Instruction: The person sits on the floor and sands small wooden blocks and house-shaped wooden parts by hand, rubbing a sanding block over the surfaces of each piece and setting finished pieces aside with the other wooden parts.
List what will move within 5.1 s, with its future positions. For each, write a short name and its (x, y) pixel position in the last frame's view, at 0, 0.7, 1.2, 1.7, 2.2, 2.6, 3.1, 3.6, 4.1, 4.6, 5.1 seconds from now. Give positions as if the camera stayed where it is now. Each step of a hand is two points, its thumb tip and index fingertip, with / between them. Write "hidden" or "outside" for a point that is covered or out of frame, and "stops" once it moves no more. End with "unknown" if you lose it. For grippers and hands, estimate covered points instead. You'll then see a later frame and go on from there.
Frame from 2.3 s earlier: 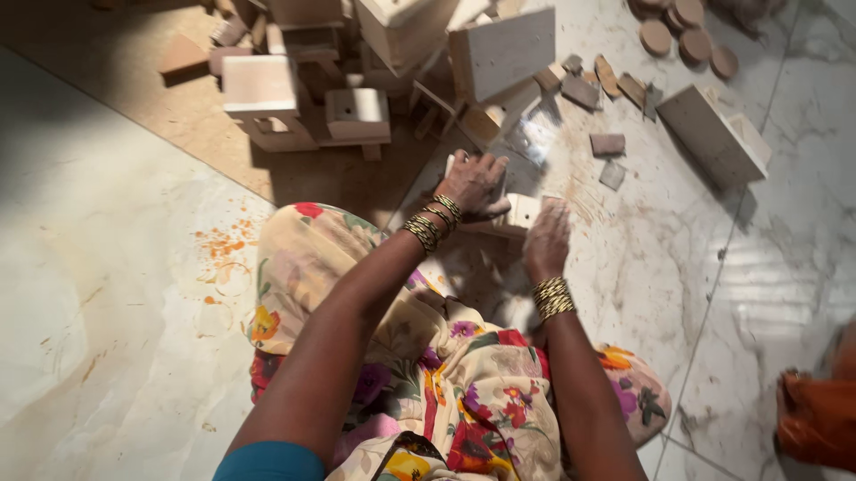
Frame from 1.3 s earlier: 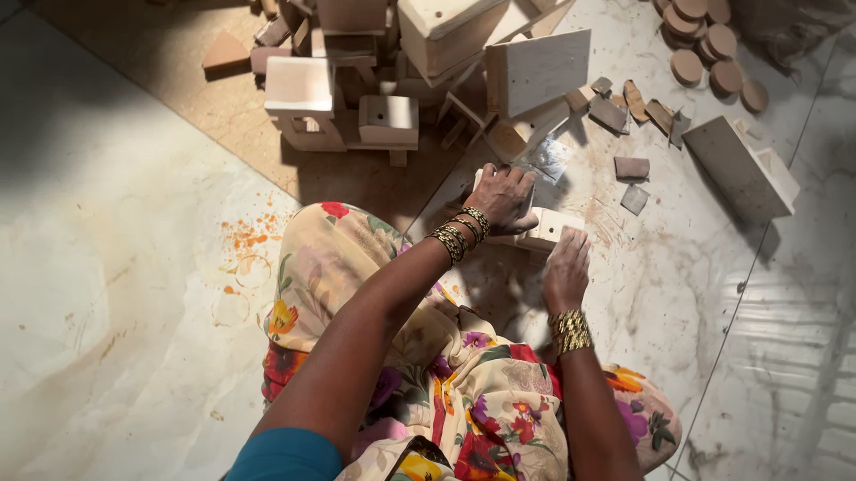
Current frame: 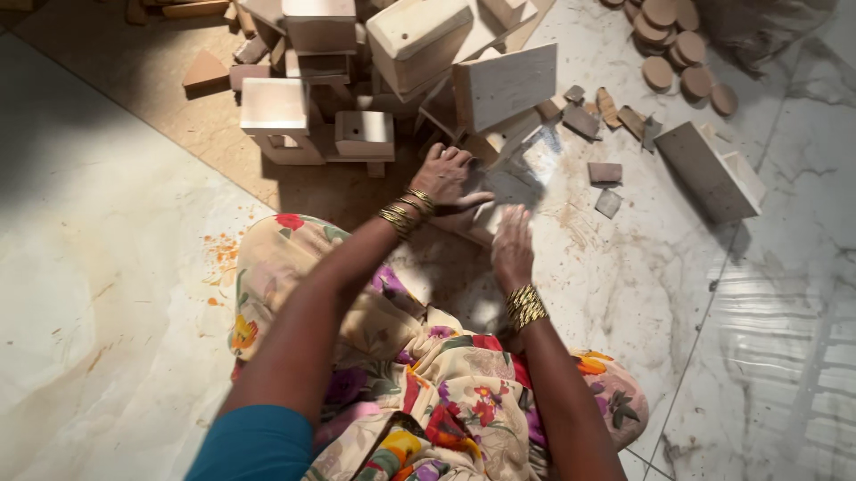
folded piece of sandpaper: hidden (504, 201) (501, 198) (532, 199) (537, 206) (524, 201) (507, 194) (525, 215) (510, 221) (490, 228) (464, 178)
left hand: (492, 204)/(467, 164) (487, 190)/(463, 172) (488, 191)/(467, 167) (487, 191)/(463, 174) (487, 195)/(465, 177) (491, 187)/(482, 152) (488, 186)/(475, 155) (489, 189)/(477, 159) (490, 178)/(472, 147) (476, 224)/(472, 211) (459, 178)/(465, 163)
right hand: (507, 230)/(512, 202) (502, 225)/(506, 197) (495, 223)/(498, 197) (526, 220)/(532, 189) (530, 224)/(536, 194) (541, 279)/(537, 246) (504, 207)/(502, 190) (519, 232)/(522, 202) (521, 264)/(523, 231) (494, 242)/(487, 224) (471, 208)/(467, 204)

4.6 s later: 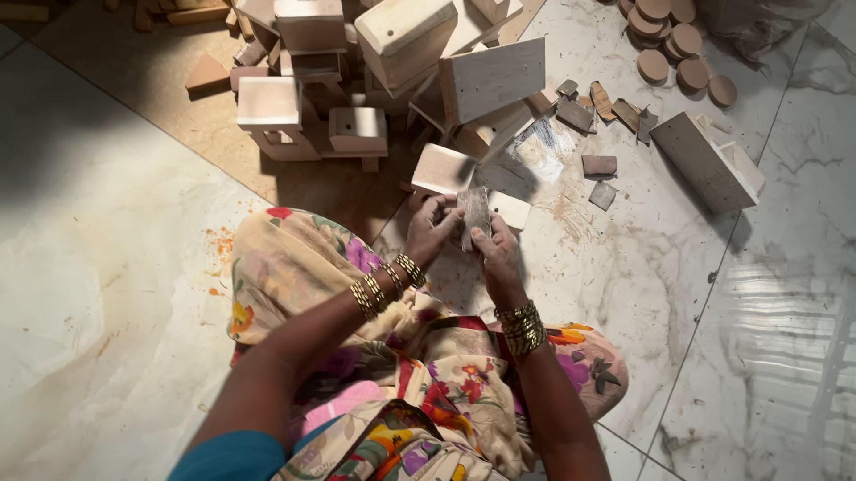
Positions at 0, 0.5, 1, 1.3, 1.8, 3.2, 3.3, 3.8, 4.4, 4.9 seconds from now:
wooden toy engine with cabin: (467, 195) (475, 197) (477, 207) stops
folded piece of sandpaper: (473, 215) (448, 167) (454, 194) (450, 169) (454, 161) (453, 206) (447, 199) (463, 207) (458, 185) (445, 164)
left hand: (460, 212)/(457, 200) (442, 167)/(448, 153) (462, 230)/(464, 192) (467, 212)/(463, 172) (477, 206)/(468, 160) (441, 242)/(460, 208) (442, 236)/(455, 198) (474, 270)/(469, 210) (477, 238)/(464, 185) (469, 209)/(457, 160)
right hand: (475, 228)/(470, 211) (458, 198)/(455, 195) (470, 213)/(462, 199) (460, 229)/(461, 206) (470, 218)/(463, 208) (465, 222)/(462, 211) (467, 232)/(461, 213) (469, 223)/(459, 219) (469, 229)/(462, 213) (470, 224)/(464, 208)

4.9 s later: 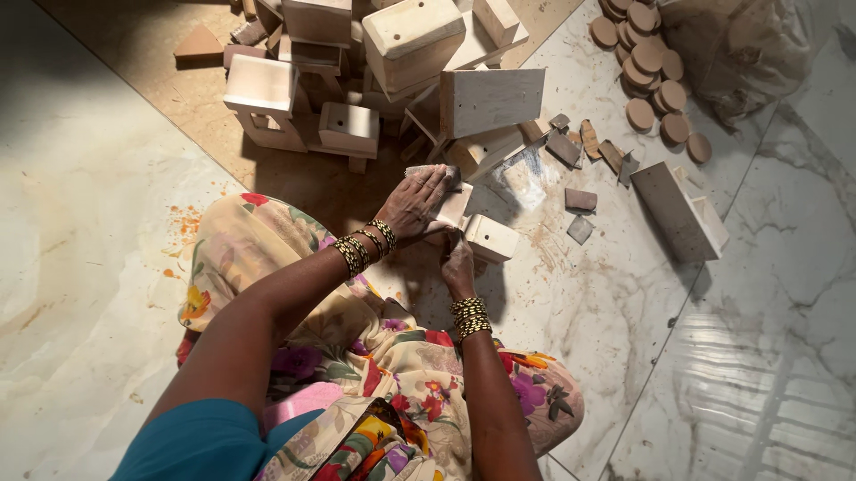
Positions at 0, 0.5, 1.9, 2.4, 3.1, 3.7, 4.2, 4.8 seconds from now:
folded piece of sandpaper: (433, 175) (428, 192) (407, 199) (428, 168) (425, 244) (445, 250) (442, 234) (439, 228)
left hand: (451, 224)/(446, 173) (435, 226)/(430, 187) (395, 215)/(409, 185) (413, 188)/(429, 155) (406, 268)/(414, 237) (431, 250)/(430, 237) (418, 231)/(431, 173) (418, 233)/(421, 171)
right hand: (450, 238)/(446, 222) (449, 251)/(449, 226) (447, 252)/(447, 231) (447, 247)/(447, 231) (451, 257)/(449, 229) (467, 248)/(456, 239) (447, 248)/(438, 220) (436, 246)/(431, 221)

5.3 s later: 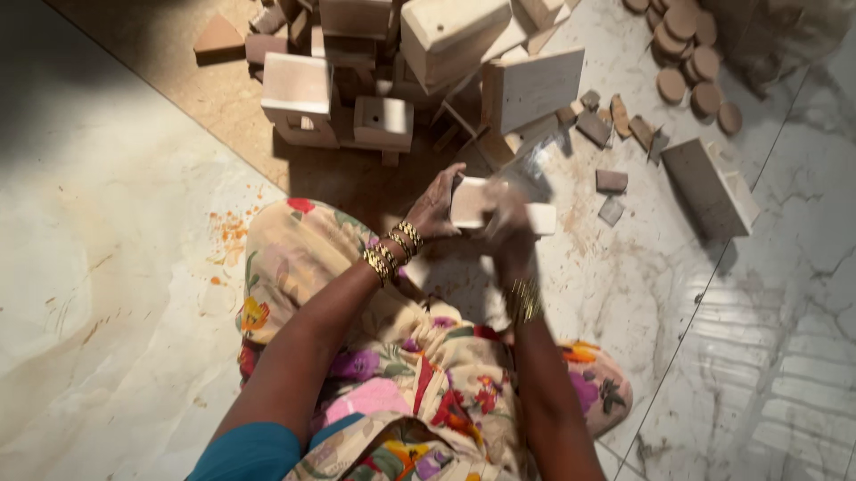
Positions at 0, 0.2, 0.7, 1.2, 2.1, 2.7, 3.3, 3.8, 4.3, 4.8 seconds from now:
wooden toy engine with cabin: (492, 212) (500, 215) (502, 223) (503, 221) (518, 224) (518, 227) stops
folded piece of sandpaper: (500, 195) (475, 210) (482, 231) (504, 232) (535, 221) (569, 234) (538, 228) (530, 234) (523, 224) (523, 246)
left hand: (464, 227)/(462, 162) (466, 227)/(463, 162) (467, 227)/(466, 163) (462, 241)/(471, 180) (532, 216)/(526, 180) (526, 210)/(520, 189) stops
right hand: (494, 210)/(486, 192) (480, 238)/(463, 207) (468, 244)/(468, 224) (490, 238)/(490, 215) (538, 220)/(543, 218) (563, 232)/(581, 222) (536, 231)/(550, 217) (520, 240)/(542, 224) (519, 229)/(524, 209) (531, 263)/(519, 236)

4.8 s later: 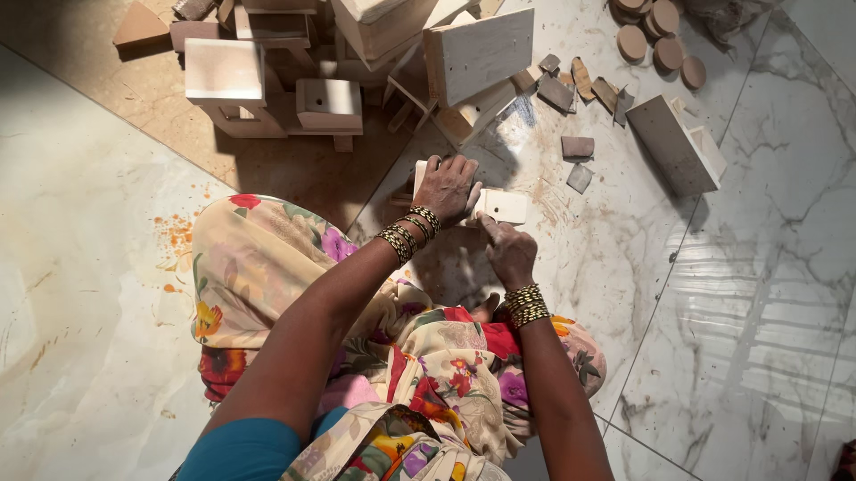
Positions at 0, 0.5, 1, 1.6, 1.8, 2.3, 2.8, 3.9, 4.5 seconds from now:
folded piece of sandpaper: (484, 222) (474, 223) (473, 218) (466, 231) (464, 234) (468, 232) (464, 240) (460, 248) (449, 263)
right hand: (494, 238)/(480, 212) (466, 219)/(470, 211) (460, 223)/(469, 210) (458, 227)/(460, 218) (455, 228)/(456, 229) (459, 226)/(466, 213) (455, 233)/(455, 232) (453, 242)/(455, 232) (444, 275)/(445, 275)

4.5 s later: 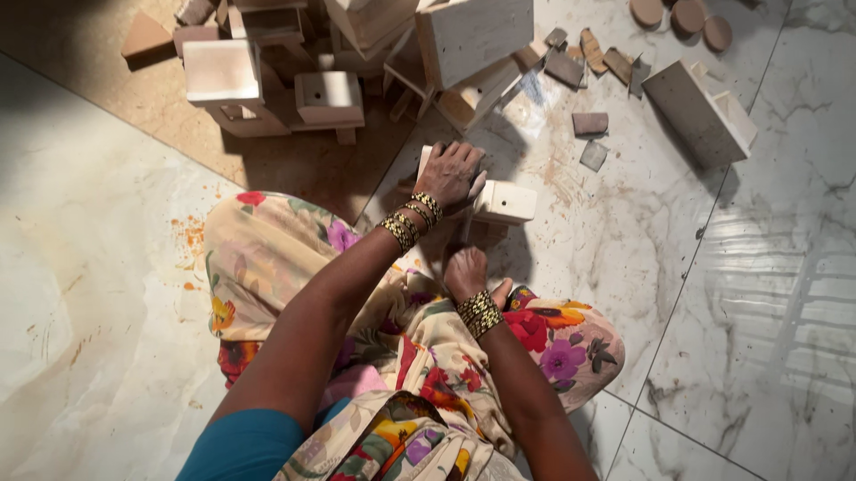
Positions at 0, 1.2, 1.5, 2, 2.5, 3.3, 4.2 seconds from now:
wooden toy engine with cabin: (475, 194) (476, 194) (475, 193) (475, 176) (480, 174) (472, 193) (460, 213)
folded piece of sandpaper: (457, 250) (462, 242) (472, 225) (523, 195) (546, 200) (493, 208) (472, 197)
left hand: (483, 176)/(477, 157) (483, 176)/(477, 156) (483, 175)/(477, 152) (483, 161)/(473, 142) (486, 156)/(474, 135) (484, 180)/(483, 147) (485, 180)/(473, 155)
right hand: (453, 262)/(454, 262) (454, 238)/(452, 229) (460, 215)/(464, 211) (525, 205)/(534, 183) (542, 195)/(541, 198) (498, 217)/(493, 221) (494, 203)/(474, 185)

